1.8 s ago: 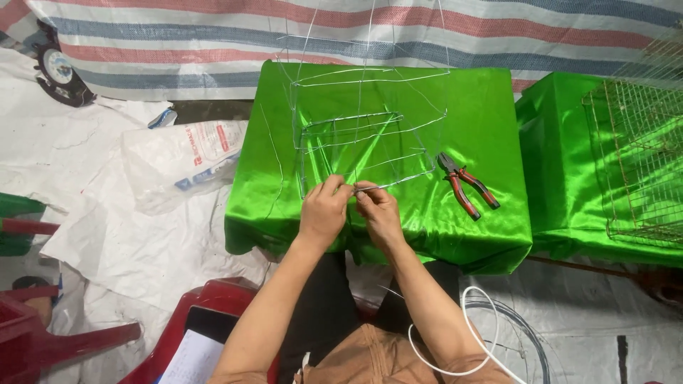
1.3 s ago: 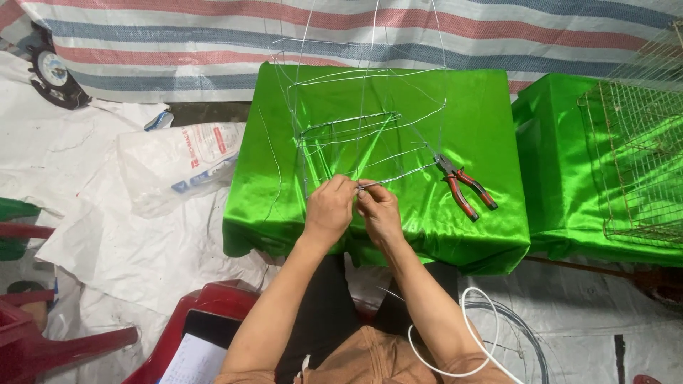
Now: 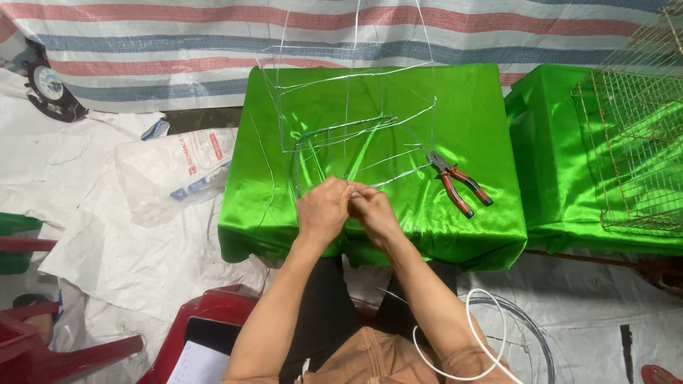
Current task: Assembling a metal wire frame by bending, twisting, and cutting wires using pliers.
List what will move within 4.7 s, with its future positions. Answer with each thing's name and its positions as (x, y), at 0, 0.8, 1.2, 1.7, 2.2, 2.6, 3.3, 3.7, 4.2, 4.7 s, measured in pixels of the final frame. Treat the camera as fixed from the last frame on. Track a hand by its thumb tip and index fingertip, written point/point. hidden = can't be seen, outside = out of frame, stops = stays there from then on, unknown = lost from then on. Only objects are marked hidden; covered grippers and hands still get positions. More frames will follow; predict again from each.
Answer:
left hand: (354, 187)/(342, 198) (362, 198)/(352, 211) (360, 191)/(353, 205) (362, 192)/(354, 203) (350, 198)/(351, 203) (358, 191)/(353, 199) (371, 191)/(361, 197) (384, 192)/(369, 193) (389, 202)/(385, 198) (379, 201)/(376, 185)
right hand: (344, 192)/(338, 189) (352, 181)/(343, 165) (363, 182)/(356, 172) (368, 171)/(363, 166) (356, 152)/(349, 151) (375, 202)/(373, 187) (363, 189)/(361, 195) (374, 193)/(366, 195) (384, 201)/(376, 203) (377, 199)/(370, 204)

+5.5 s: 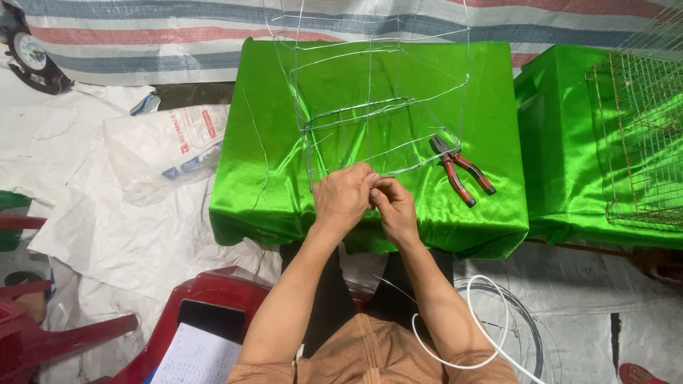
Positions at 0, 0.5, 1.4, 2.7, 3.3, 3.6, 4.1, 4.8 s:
silver wire basket frame: (377, 103) (377, 105) (373, 103) (384, 108) (390, 118) (391, 123) (392, 126) (398, 126)
left hand: (378, 175)/(368, 184) (382, 180)/(367, 182) (376, 178)/(360, 186) (377, 187)/(369, 180) (392, 195)/(383, 199) (393, 206)/(383, 209) stops
right hand: (370, 189)/(369, 186) (375, 190)/(370, 186) (365, 186)/(362, 190) (372, 180)/(369, 174) (385, 194)/(387, 193) (389, 202)/(389, 203) (391, 207)/(394, 205) (391, 202)/(405, 188)

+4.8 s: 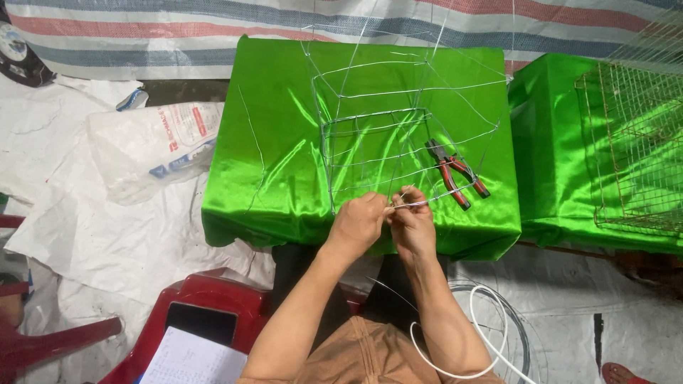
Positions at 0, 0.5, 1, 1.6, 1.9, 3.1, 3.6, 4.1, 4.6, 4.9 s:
silver wire basket frame: (397, 128) (390, 116) (390, 115) (395, 113) (397, 112) (412, 120) (413, 115) (410, 119) (402, 118) (391, 112)
left hand: (390, 210)/(380, 212) (391, 206)/(377, 210) (390, 206)/(383, 209) (391, 203)/(390, 207) (399, 205)/(398, 204) (408, 200)/(408, 207) (402, 199)/(405, 199) (399, 200)/(401, 204) (400, 199)/(397, 195) (394, 192)/(398, 188)
right hand: (389, 203)/(403, 189) (388, 186)/(376, 178) (388, 185)/(386, 181) (398, 214)/(396, 214) (425, 203)/(415, 209) (396, 205)/(401, 216) (402, 221)/(385, 219) (403, 206)/(389, 212) (401, 192)/(382, 201) (401, 206)/(397, 197)

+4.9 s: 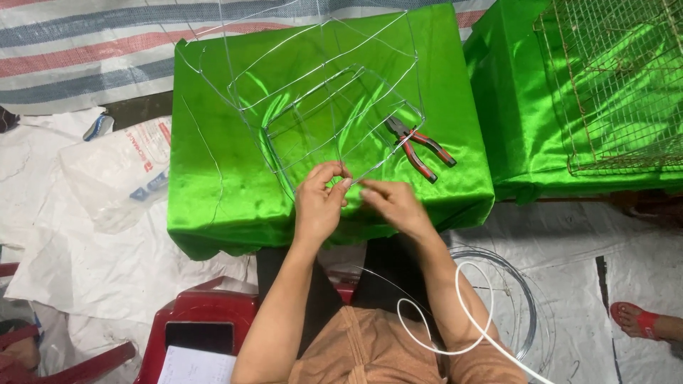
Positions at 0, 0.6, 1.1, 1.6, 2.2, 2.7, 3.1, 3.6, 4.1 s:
silver wire basket frame: (326, 98) (323, 102) (325, 102) (328, 107) (323, 101) (312, 104) stops
red and black pliers: (416, 145) (425, 141) (372, 226) (370, 228) (394, 213) (383, 201) (378, 194) (377, 183) (376, 181)
left hand: (345, 182)/(348, 177) (340, 184)/(345, 180) (340, 186)/(345, 188) (347, 189)/(349, 192) (339, 187)/(341, 188) (324, 183)/(327, 185) (326, 183)/(327, 189) (328, 184)/(328, 193) (329, 186)/(329, 194)
right hand: (363, 192)/(359, 183) (427, 158)/(438, 156) (375, 264)/(363, 244) (364, 261)/(359, 247) (402, 228)/(400, 219) (411, 206)/(383, 190) (399, 194)/(380, 176) (410, 182)/(389, 171) (400, 175)/(388, 184)

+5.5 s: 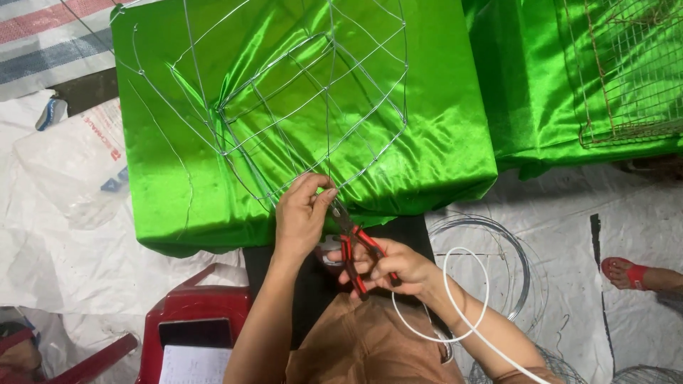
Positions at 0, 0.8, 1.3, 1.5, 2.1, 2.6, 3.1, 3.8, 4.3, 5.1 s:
silver wire basket frame: (293, 91) (278, 99) (278, 100) (278, 99) (282, 100) (279, 106) (277, 111) (274, 108) (270, 102) (267, 103)
red and black pliers: (356, 243) (352, 241) (358, 235) (360, 228) (354, 240) (357, 240) (359, 242) (387, 196) (378, 193) (375, 184)
left hand: (335, 190)/(335, 187) (316, 187)/(314, 196) (323, 185)/(326, 192) (322, 187)/(324, 194) (322, 187)/(329, 189) (321, 193)/(326, 198) (320, 198)/(324, 204) (316, 193)/(319, 203) (310, 189)/(315, 196) (304, 183)/(304, 195)
right hand: (372, 281)/(357, 262) (363, 278)/(363, 263) (375, 277)/(358, 251) (375, 272)/(358, 243) (374, 286)/(344, 254) (384, 280)/(361, 259) (380, 279)/(375, 265) (410, 200)/(389, 191) (400, 202)/(367, 177) (388, 176)/(395, 176)

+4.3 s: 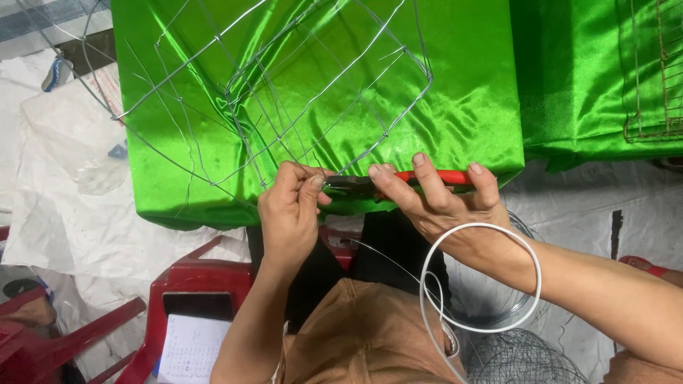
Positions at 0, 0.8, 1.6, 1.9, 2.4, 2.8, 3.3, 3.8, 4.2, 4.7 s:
silver wire basket frame: (275, 73) (272, 74) (303, 99) (314, 103) (331, 115) (327, 114) (328, 115) (332, 121) stops
red and black pliers: (393, 185) (390, 175) (365, 228) (367, 221) (373, 228) (374, 226) (373, 217) (380, 215) (390, 212) (391, 209)
left hand: (317, 174)/(322, 182) (310, 168)/(310, 181) (320, 206)/(322, 203) (315, 230)/(317, 221) (326, 207)/(324, 202) (324, 206)/(324, 204) (336, 207)/(328, 204) (344, 208)/(334, 213) stops
right hand: (417, 196)/(381, 165) (405, 167)/(414, 167) (375, 270)/(351, 241) (376, 255)/(359, 233) (382, 265)/(368, 240) (387, 263)/(372, 239) (390, 252)/(371, 235) (397, 243)/(382, 230) (410, 238)/(397, 228) (400, 234)/(385, 218)

